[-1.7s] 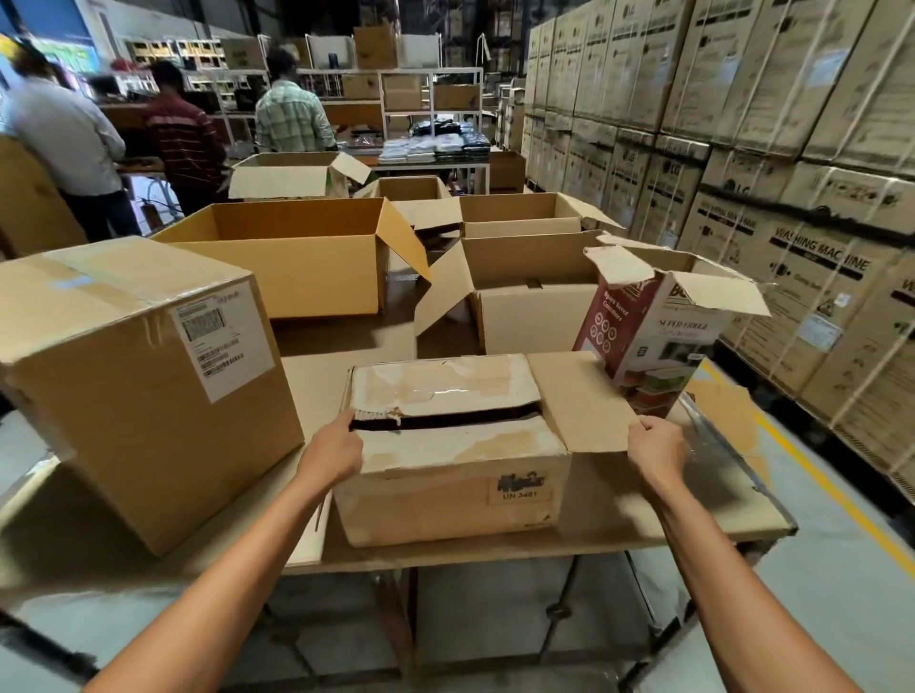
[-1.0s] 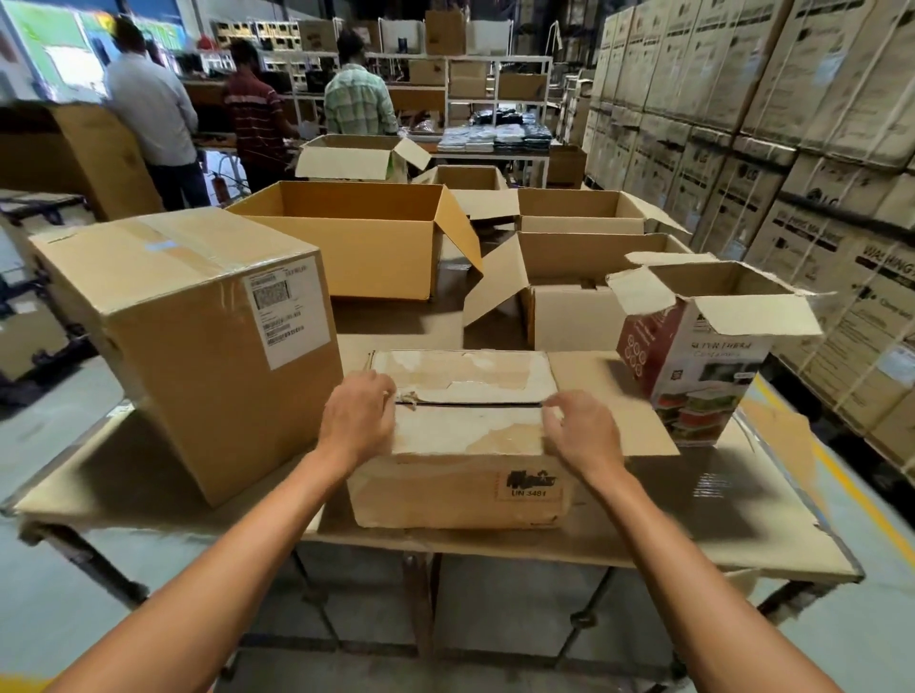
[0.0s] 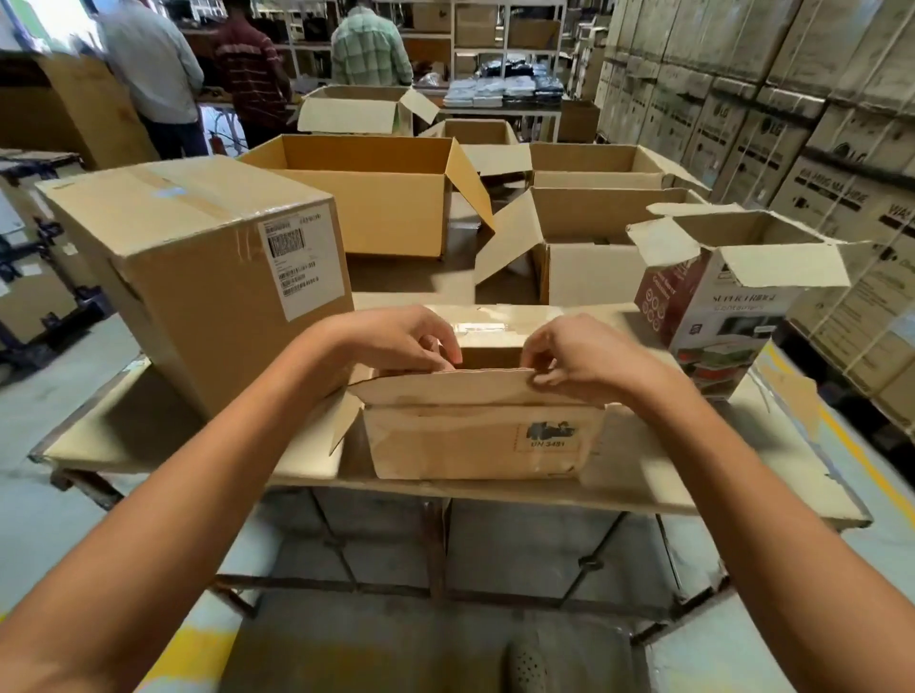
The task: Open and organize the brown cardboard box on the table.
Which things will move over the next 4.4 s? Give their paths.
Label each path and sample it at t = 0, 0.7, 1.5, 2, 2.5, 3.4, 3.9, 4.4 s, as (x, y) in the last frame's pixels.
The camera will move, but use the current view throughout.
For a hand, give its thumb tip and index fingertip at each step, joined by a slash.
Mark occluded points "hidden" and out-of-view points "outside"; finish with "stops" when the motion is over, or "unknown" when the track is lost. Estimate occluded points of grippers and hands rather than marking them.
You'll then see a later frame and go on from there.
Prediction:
small brown cardboard box with torn tape marks: (479, 400) (482, 410) (475, 422) (473, 398) (480, 395) (485, 384) stops
left hand: (455, 365)/(459, 363) (461, 385)/(456, 384) (419, 329)/(414, 307) (420, 348)/(397, 317) (409, 388)/(385, 370) outside (38, 644)/(27, 590) (65, 317)/(54, 280)
right hand: (530, 381)/(522, 375) (510, 390)/(506, 375) (561, 353)/(557, 316) (530, 344)/(547, 317) (451, 439)/(469, 390) outside/(287, 674) (119, 628)/(170, 548) (116, 305)/(167, 254)

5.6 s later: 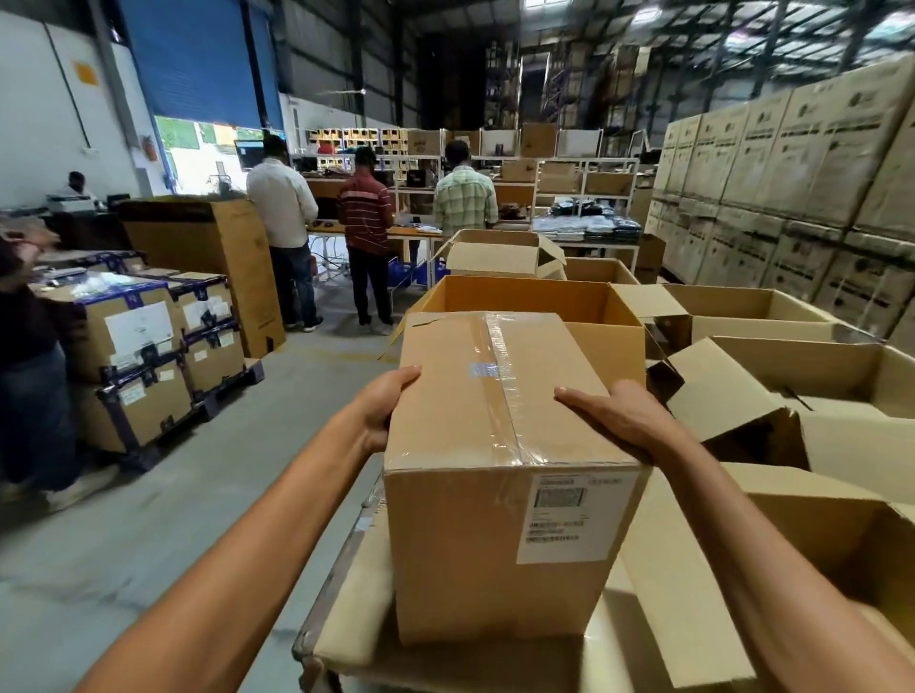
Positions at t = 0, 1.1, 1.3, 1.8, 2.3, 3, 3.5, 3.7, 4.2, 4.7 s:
tall brown cardboard box with white label: (503, 472) (456, 507) (461, 499) (464, 493) (459, 428) (454, 516) (425, 539) (433, 550) (443, 528) (472, 510)
left hand: (418, 371)/(439, 387) (334, 348)/(386, 374) (416, 332)/(410, 357) (398, 324)/(402, 358) (336, 375)/(370, 373) (345, 394)/(389, 399) (302, 400)/(379, 449) (363, 541)/(397, 490) (428, 442)/(422, 444) (453, 434)/(467, 402)
right hand: (558, 391)/(586, 416) (535, 398)/(549, 419) (513, 398)/(540, 417) (503, 410)/(560, 414) (488, 466)/(578, 426) (552, 419)/(573, 419) (684, 461)/(558, 505) (574, 518)/(551, 571) (451, 465)/(475, 419) (680, 408)/(681, 370)

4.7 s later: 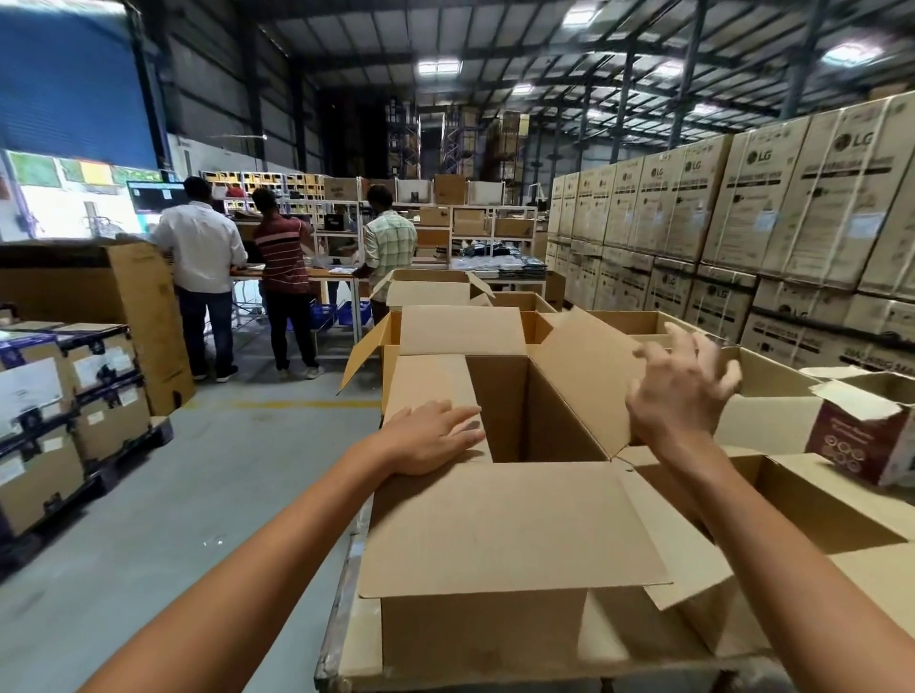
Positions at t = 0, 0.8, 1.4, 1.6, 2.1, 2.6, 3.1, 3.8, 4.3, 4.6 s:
tall brown cardboard box with white label: (493, 493) (488, 494) (485, 504) (488, 504) (462, 498) (465, 500) (476, 500) (487, 479) stops
left hand: (478, 427)/(476, 404) (459, 338)/(463, 345) (397, 418)/(398, 411) (424, 390)/(417, 358) (435, 379)/(426, 354) (430, 366)/(416, 355) (441, 420)/(429, 411) outside/(277, 607) outside outside
right hand: (642, 384)/(639, 358) (548, 438)/(566, 418) (535, 440)/(557, 406) (528, 431)/(543, 380) (506, 388)/(503, 352) (498, 376)/(507, 358) (502, 431)/(529, 424) (455, 683)/(495, 577) outside outside

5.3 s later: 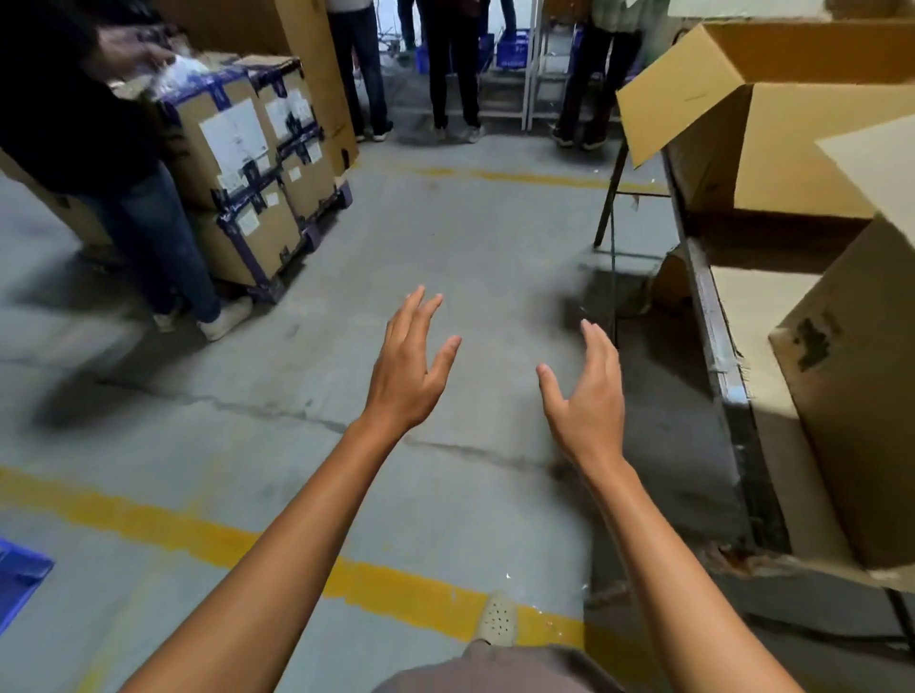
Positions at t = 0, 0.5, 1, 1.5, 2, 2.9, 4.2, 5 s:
orange-brown cardboard box: (786, 121) (786, 121) (786, 121) (789, 107) (777, 142) (801, 150) (849, 170) (862, 177)
left hand: (454, 334)/(440, 297) (560, 108)/(559, 82) outside outside (709, 27)/(707, 23) (723, 19)/(737, 10) (717, 58)/(736, 52) outside
right hand: (544, 364)/(585, 324) (626, 138)/(679, 100) (701, 38)/(756, 10) (774, 59)/(821, 71) (784, 88)/(826, 97) (739, 99)/(734, 90) (727, 87)/(760, 78) (648, 20)/(693, 0)

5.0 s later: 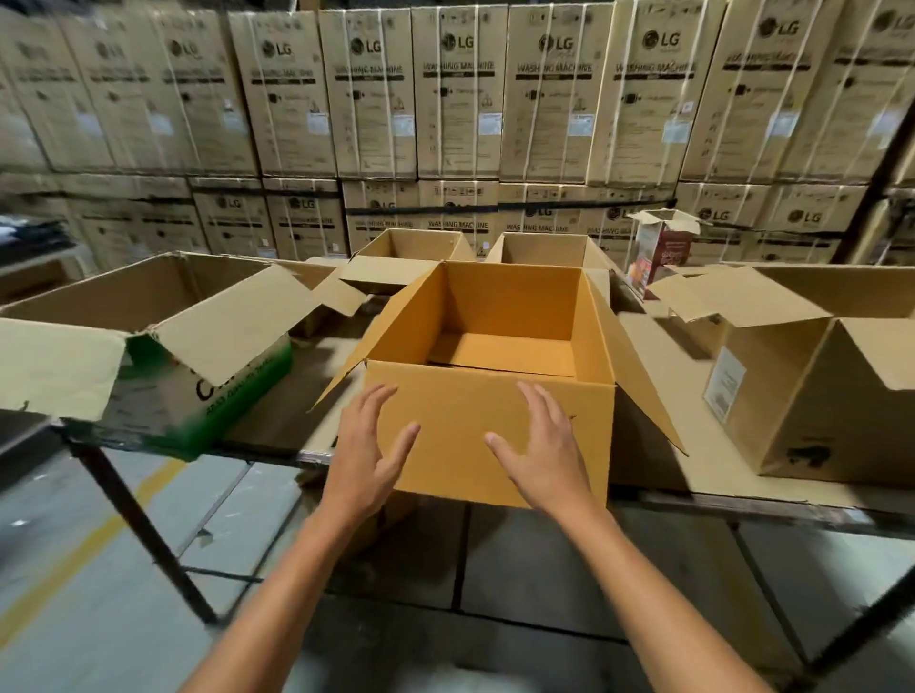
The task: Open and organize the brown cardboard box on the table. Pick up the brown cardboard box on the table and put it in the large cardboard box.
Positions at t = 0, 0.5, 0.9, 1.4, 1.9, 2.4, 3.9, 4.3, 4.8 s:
left hand: (419, 421)/(397, 384) (219, 682)/(195, 632) outside outside outside outside (190, 231)/(196, 226) (243, 221)/(251, 218) (317, 208)/(324, 205)
right hand: (486, 429)/(524, 378) (322, 660)/(360, 570) outside/(145, 614) outside outside outside/(9, 370) (202, 240)/(217, 234) (254, 229)/(266, 224) (323, 218)/(334, 214)

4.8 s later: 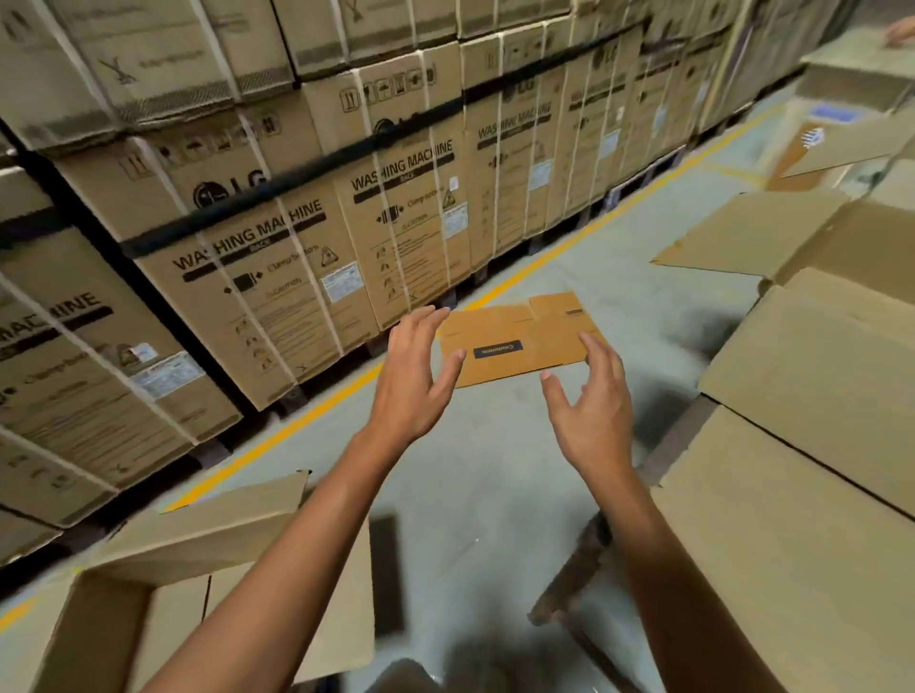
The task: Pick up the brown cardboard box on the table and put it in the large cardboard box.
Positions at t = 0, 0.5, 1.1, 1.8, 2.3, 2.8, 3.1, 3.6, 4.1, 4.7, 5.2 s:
wide shallow brown cardboard box: (865, 150) (865, 150) (865, 150) (865, 150) outside outside outside outside outside outside outside
left hand: (461, 344)/(448, 310) (552, 200)/(554, 177) (684, 82)/(699, 60) (884, 50)/(912, 27) outside outside outside outside outside outside outside
right hand: (548, 371)/(583, 331) (590, 225)/(630, 209) (728, 93)/(777, 83) (911, 83)/outside outside outside outside (913, 167)/(892, 198) (887, 135)/(911, 131) outside outside

